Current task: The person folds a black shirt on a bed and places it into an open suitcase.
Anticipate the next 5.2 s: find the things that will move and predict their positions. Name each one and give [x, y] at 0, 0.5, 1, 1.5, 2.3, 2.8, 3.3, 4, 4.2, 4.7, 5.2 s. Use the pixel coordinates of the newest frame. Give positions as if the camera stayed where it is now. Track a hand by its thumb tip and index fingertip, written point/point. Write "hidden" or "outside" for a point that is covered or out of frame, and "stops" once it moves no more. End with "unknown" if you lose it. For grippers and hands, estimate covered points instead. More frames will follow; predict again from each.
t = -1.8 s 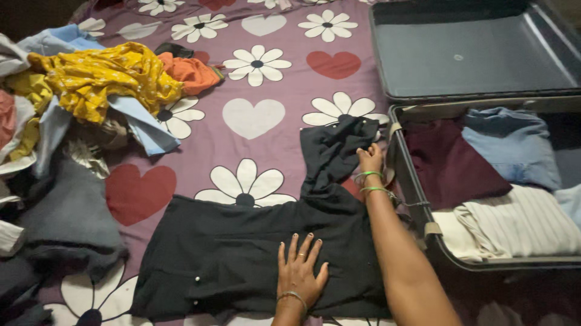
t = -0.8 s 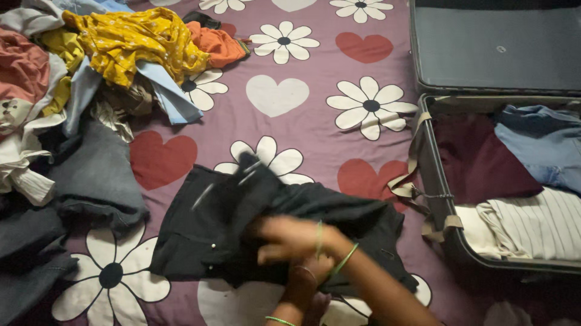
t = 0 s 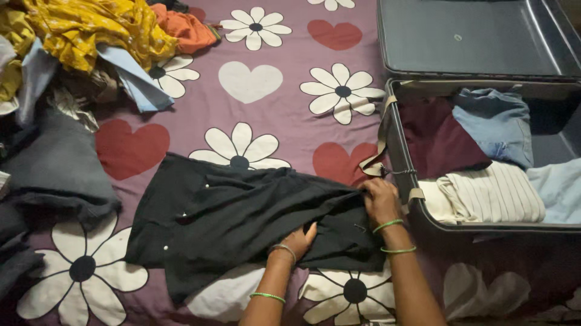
black shirt: [254, 222] [256, 218] [268, 217] [277, 218] [270, 219] [270, 221] [264, 220] [261, 224] [260, 221] [267, 217] [271, 221]
left hand: [316, 226]/[303, 211] [317, 225]/[302, 209] [296, 233]/[288, 212] [162, 225]/[158, 192] [189, 184]/[181, 170] [266, 210]/[258, 186] [249, 210]/[229, 189] [248, 210]/[230, 189] [249, 211]/[231, 189] [251, 208]/[231, 186] [234, 212]/[224, 189]
right hand: [367, 192]/[363, 185] [331, 214]/[331, 195] [318, 213]/[319, 200] [318, 214]/[319, 202] [319, 216]/[320, 205] [318, 217]/[318, 205] [304, 205]/[305, 191] [308, 204]/[320, 183] [336, 210]/[350, 190] [296, 222]/[303, 201] [294, 224]/[298, 204]

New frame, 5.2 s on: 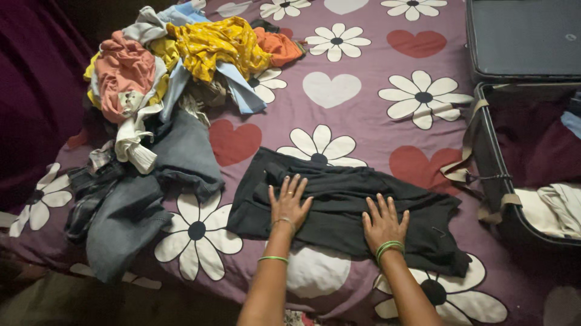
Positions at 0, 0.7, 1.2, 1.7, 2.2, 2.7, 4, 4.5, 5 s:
black shirt: [343, 210] [344, 208] [336, 205] [337, 215] [333, 205] [343, 215] [371, 234] stops
left hand: [310, 198]/[303, 177] [302, 194]/[294, 173] [322, 234]/[314, 208] [258, 234]/[228, 223] [266, 213]/[231, 214] [273, 232]/[239, 230] [247, 251]/[241, 244] [307, 256]/[298, 232] [207, 251]/[186, 240]
right hand: [365, 215]/[370, 197] [367, 213]/[372, 195] [392, 245]/[400, 222] [465, 281]/[477, 266] [432, 245]/[461, 240] [454, 258]/[469, 250] [304, 254]/[306, 230] stops

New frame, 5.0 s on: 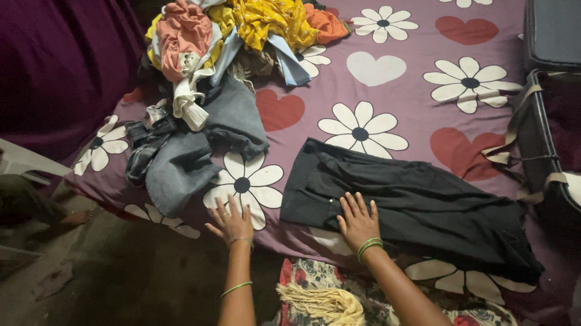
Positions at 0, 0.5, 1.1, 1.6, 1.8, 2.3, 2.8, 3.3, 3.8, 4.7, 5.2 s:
black shirt: [407, 208] [409, 211] [410, 211] [408, 209] [405, 209] [402, 210] [392, 213] [382, 212] [383, 211] [393, 209] [395, 212]
left hand: [250, 206]/[232, 193] [318, 211]/[312, 192] [309, 209]/[299, 189] [308, 208]/[300, 189] [307, 207]/[298, 189] [306, 207]/[298, 189] [361, 204]/[358, 184] [345, 192]/[341, 171] [334, 193]/[328, 171] [363, 212]/[360, 188] [333, 205]/[331, 183]
right hand: [339, 218]/[343, 198] [329, 200]/[329, 183] [319, 178]/[322, 159] [324, 212]/[331, 195] [335, 212]/[339, 208] [319, 207]/[320, 204] [364, 203]/[368, 185] [423, 211]/[436, 192] [469, 225]/[484, 208] [375, 210]/[382, 192] [335, 195]/[339, 173]

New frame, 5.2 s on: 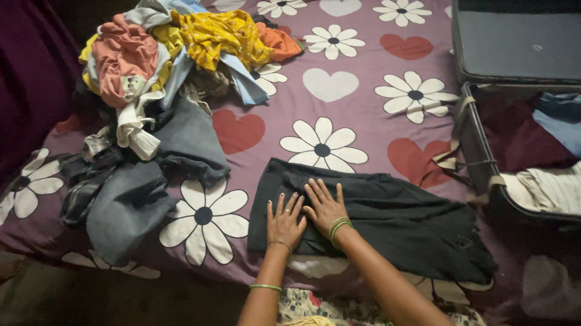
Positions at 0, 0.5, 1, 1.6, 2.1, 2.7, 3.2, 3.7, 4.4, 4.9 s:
black shirt: [365, 219] [371, 224] [373, 224] [374, 221] [380, 225] [405, 228] [415, 231] [410, 231] [413, 233] [406, 227]
left hand: [305, 218]/[301, 196] [299, 215]/[289, 195] [289, 212]/[280, 194] [264, 237]/[237, 223] [275, 230]/[263, 224] [373, 242]/[369, 226] [355, 226]/[359, 214] [357, 239]/[346, 212] [368, 234]/[358, 205] [393, 268]/[386, 237]
right hand: [305, 208]/[307, 185] [294, 201]/[293, 182] [290, 196]/[287, 178] [285, 180]/[289, 151] [302, 179]/[293, 171] [370, 185]/[362, 173] [394, 171]/[385, 157] [350, 214]/[352, 194] [357, 202]/[361, 183] [331, 192]/[328, 178]

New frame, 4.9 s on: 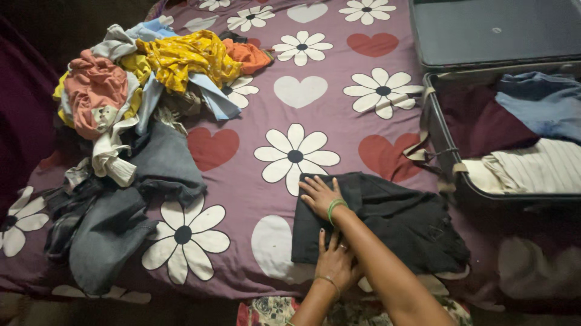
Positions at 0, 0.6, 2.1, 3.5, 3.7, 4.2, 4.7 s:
black shirt: [378, 223] [378, 226] [374, 226] [373, 223] [373, 225] [370, 222] [405, 221]
left hand: [368, 265]/[360, 235] [367, 269]/[359, 242] [335, 254]/[327, 227] [302, 242]/[292, 224] [303, 241]/[285, 226] [313, 236]/[298, 222] [399, 252]/[391, 214]
right hand: [303, 197]/[300, 183] [309, 197]/[308, 182] [343, 240]/[343, 220] [354, 269]/[357, 260] [358, 246]/[362, 232] [330, 226]/[338, 208] [391, 232]/[376, 219]

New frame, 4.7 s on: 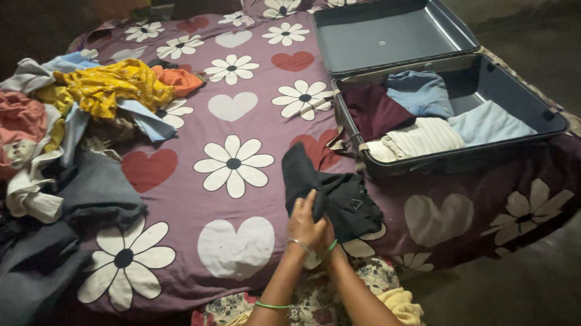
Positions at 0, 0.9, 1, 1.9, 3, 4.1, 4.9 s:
black shirt: [329, 197] [339, 200] [340, 203] [335, 204] stops
left hand: [323, 219]/[312, 190] [336, 223]/[339, 213] [334, 218]/[336, 206] [337, 201]/[333, 184] [358, 247]/[357, 227] [337, 219]/[333, 201] [320, 208]/[292, 197]
right hand: [323, 212]/[310, 204] [366, 219]/[375, 207] [369, 220]/[379, 209] [340, 201]/[341, 185] [337, 194]/[332, 181] [345, 225]/[343, 209] [347, 219]/[347, 205]

